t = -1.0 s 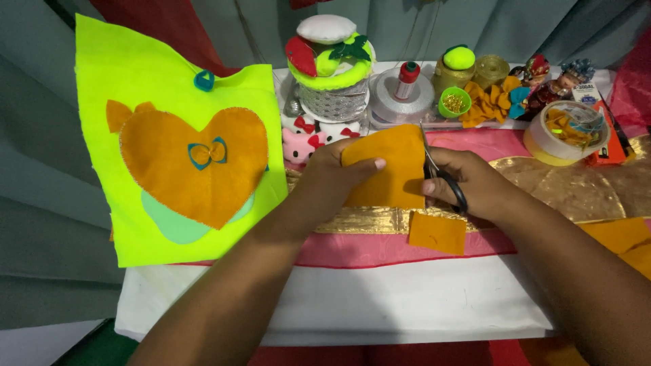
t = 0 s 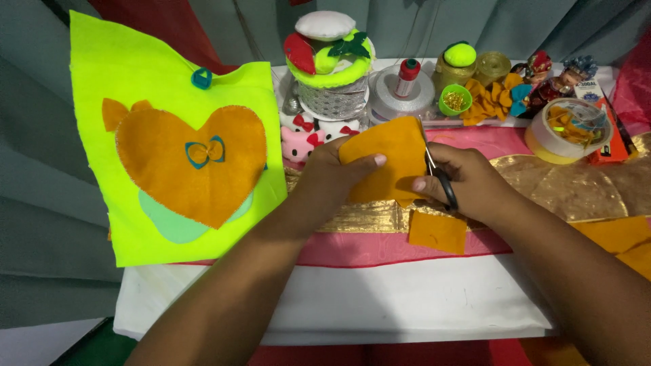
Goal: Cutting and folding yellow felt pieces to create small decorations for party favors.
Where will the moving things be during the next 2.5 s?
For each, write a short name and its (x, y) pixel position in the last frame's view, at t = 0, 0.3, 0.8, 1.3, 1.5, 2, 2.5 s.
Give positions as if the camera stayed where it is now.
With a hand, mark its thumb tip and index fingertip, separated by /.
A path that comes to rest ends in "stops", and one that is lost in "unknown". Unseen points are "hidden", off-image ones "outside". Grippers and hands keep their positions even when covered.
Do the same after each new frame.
large yellow-orange felt piece: (386, 161) (385, 160) (383, 159) (385, 169) (386, 169) (386, 170) (377, 174)
left hand: (394, 159)/(384, 143) (391, 159)/(382, 142) (387, 158)/(381, 144) (389, 163)/(379, 148) (391, 166)/(381, 150) (389, 168)/(380, 148) (375, 165)/(375, 160)
right hand: (402, 178)/(418, 177) (398, 186)/(417, 187) (401, 179)/(416, 175) (420, 188)/(426, 175) (416, 190)/(429, 178) (412, 190)/(425, 178) (422, 196)/(427, 185)

